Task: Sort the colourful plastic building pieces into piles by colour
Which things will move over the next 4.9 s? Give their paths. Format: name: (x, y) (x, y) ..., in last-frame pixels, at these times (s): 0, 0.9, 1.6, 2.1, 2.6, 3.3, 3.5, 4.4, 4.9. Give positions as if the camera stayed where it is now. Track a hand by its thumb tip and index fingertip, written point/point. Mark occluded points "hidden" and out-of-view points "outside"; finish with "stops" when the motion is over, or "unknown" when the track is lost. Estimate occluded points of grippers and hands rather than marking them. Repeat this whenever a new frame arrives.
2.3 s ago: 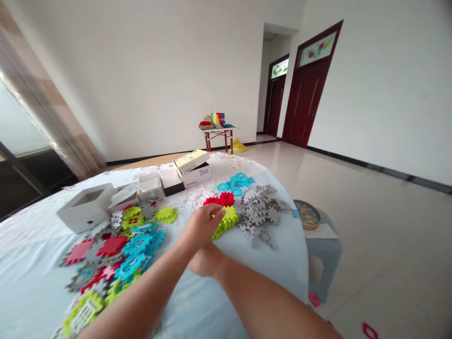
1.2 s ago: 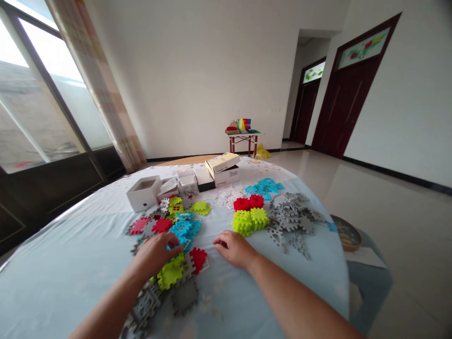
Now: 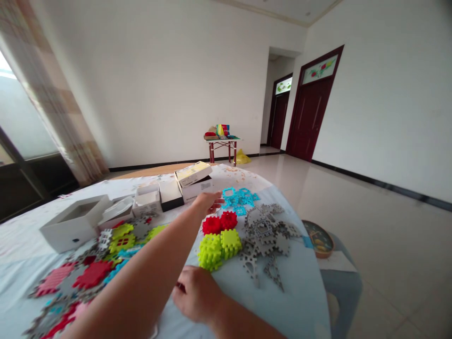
blue window tile: hidden hidden (114, 272) (122, 264) (206, 227) hidden hidden hidden hidden
solid lime green tile: (157, 232) (157, 232) (157, 232) (157, 232) (157, 232) (157, 232) (157, 232) (154, 237) (170, 239)
left hand: (221, 194)/(221, 198) (113, 268)/(115, 267) (104, 280)/(108, 280) (105, 275)/(114, 264) (207, 221)/(203, 221) (133, 227)/(136, 225) (53, 269)/(59, 266) (25, 298)/(40, 291) (27, 298)/(42, 289)
right hand: (175, 290)/(171, 293) (171, 293)/(166, 297) (172, 294)/(167, 297) (172, 293)/(167, 296) (174, 290)/(168, 293) (173, 292)/(168, 295) (172, 292)/(167, 295) (158, 241)/(160, 228) (173, 247)/(177, 229)

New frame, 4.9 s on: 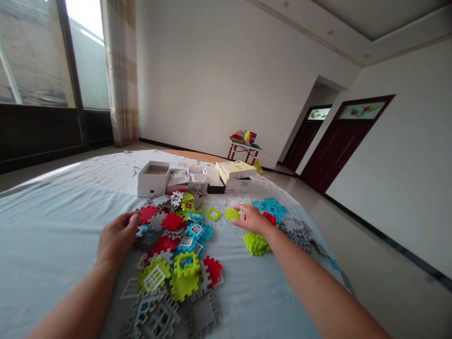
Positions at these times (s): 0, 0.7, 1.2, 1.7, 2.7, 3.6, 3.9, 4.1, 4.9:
lime green open frame tile: (213, 215) (213, 215) (215, 215) (231, 225) (240, 239) (238, 236) (239, 238) (239, 238) hidden
lime green arched frame tile: (186, 263) (186, 263) (186, 263) (186, 263) (186, 263) (186, 263) (186, 263) (186, 263) (239, 235)
right hand: (233, 222)/(233, 209) (217, 218)/(217, 208) (217, 223)/(215, 206) (232, 235)/(227, 213) (242, 249)/(232, 226) (239, 247)/(231, 224) (237, 244)/(228, 225) (214, 262)/(205, 244) (245, 243)/(241, 236)

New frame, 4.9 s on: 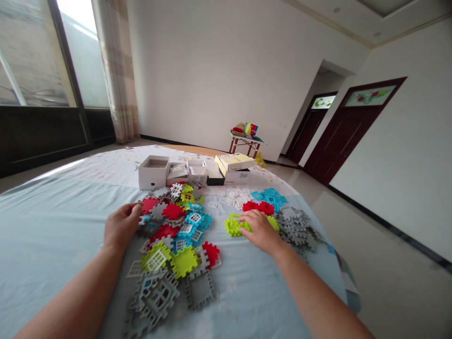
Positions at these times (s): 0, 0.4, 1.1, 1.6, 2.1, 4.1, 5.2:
grey square tile: (201, 289) (201, 289) (202, 268) (280, 209) hidden hidden hidden
small grey toothed piece: (199, 263) (199, 263) (199, 263) (199, 263) (199, 263) (293, 214) hidden
red square tile: (210, 253) (210, 253) (210, 253) (210, 253) (210, 253) (210, 253) (223, 247)
right hand: (241, 230)/(237, 223) (214, 267)/(210, 251) (204, 290)/(204, 251) (280, 216)/(287, 203) (279, 217)/(282, 204) (288, 215)/(290, 206) (232, 241)/(227, 242)

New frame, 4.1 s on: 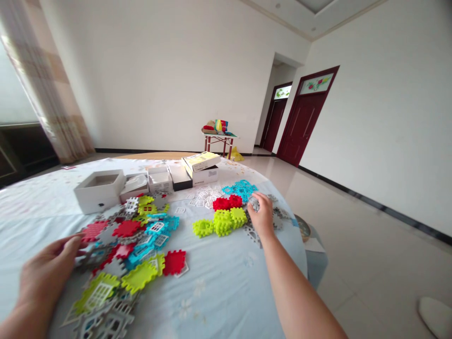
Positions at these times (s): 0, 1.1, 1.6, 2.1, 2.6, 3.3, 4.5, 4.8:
red square tile: (174, 263) (187, 254) (192, 253) (222, 202) stops
bunch of grey tiles: (108, 320) (108, 320) (108, 320) (108, 320) (108, 320) outside (174, 248) (174, 248)
right hand: (252, 204)/(253, 195) (195, 245)/(192, 247) (190, 269)/(188, 246) (224, 205)/(221, 194) (211, 216)/(205, 208) outside (177, 282)/(185, 265) (184, 275)/(184, 266)

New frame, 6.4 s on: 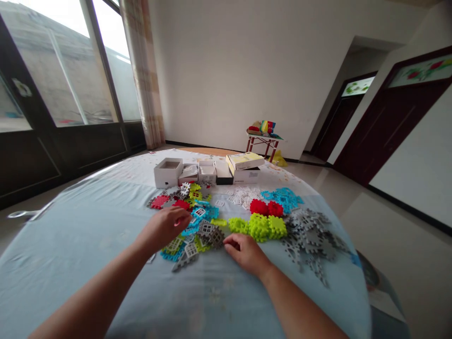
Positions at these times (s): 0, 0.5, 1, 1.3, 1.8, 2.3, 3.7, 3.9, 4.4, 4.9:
small white window insert: (191, 250) (192, 249) (205, 226) (213, 213) hidden hidden hidden hidden hidden hidden
lime green square tile: (173, 246) (173, 246) (173, 246) (173, 246) (173, 246) (173, 246) (198, 226) (211, 231) (226, 231) (209, 213)
white lattice window insert: (174, 245) (174, 245) (174, 245) (174, 245) (174, 245) (174, 245) (198, 227) (211, 232) (226, 246) (237, 217)
left hand: (189, 220)/(187, 223) (190, 255)/(192, 249) (191, 240)/(183, 250) (219, 212)/(212, 221) (226, 190)/(226, 191) (196, 218)/(193, 220) (202, 217)/(201, 215) (215, 220)/(212, 219) (227, 242)/(230, 231) (209, 210)/(208, 210)
right hand: (227, 247)/(223, 246) (227, 248)/(223, 246) (228, 248)/(223, 245) (227, 248)/(223, 245) (228, 248)/(223, 246) (228, 246)/(223, 246) (224, 245)/(221, 241) (220, 241)/(218, 236) (233, 227)/(225, 232) (235, 217)/(230, 211)

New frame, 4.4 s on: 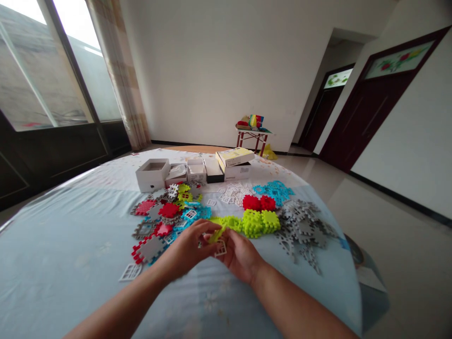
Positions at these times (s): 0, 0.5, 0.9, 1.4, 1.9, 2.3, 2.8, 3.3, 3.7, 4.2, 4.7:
lime green square tile: (218, 233) (199, 216) (201, 219) (218, 212) (233, 220) (234, 222) (234, 222) (234, 222) hidden hidden hidden
white lattice window insert: (220, 248) (230, 216) (232, 194) hidden hidden hidden hidden hidden hidden hidden hidden
lime green toothed tile: (216, 222) (216, 222) (216, 222) (216, 222) (216, 220) (216, 219) (215, 206) (232, 214) (236, 221) (244, 219) (256, 222)
left hand: (220, 245)/(222, 232) (198, 213)/(198, 213) (198, 216)/(201, 214) (215, 219)/(220, 212) (222, 223)/(234, 209) (218, 221)/(217, 220) (214, 205)/(211, 208) (229, 210)/(224, 215) (230, 215)/(225, 215) (247, 219)/(248, 213) (254, 225)/(260, 219)
right hand: (225, 228)/(218, 233) (227, 217)/(222, 211) (237, 184)/(236, 173) (230, 250)/(221, 251) (229, 251)/(219, 250) (229, 252)/(220, 251) (230, 251)/(219, 251) (231, 251)/(220, 252) (231, 252)/(220, 251) (233, 252)/(221, 252) (232, 254)/(224, 259)

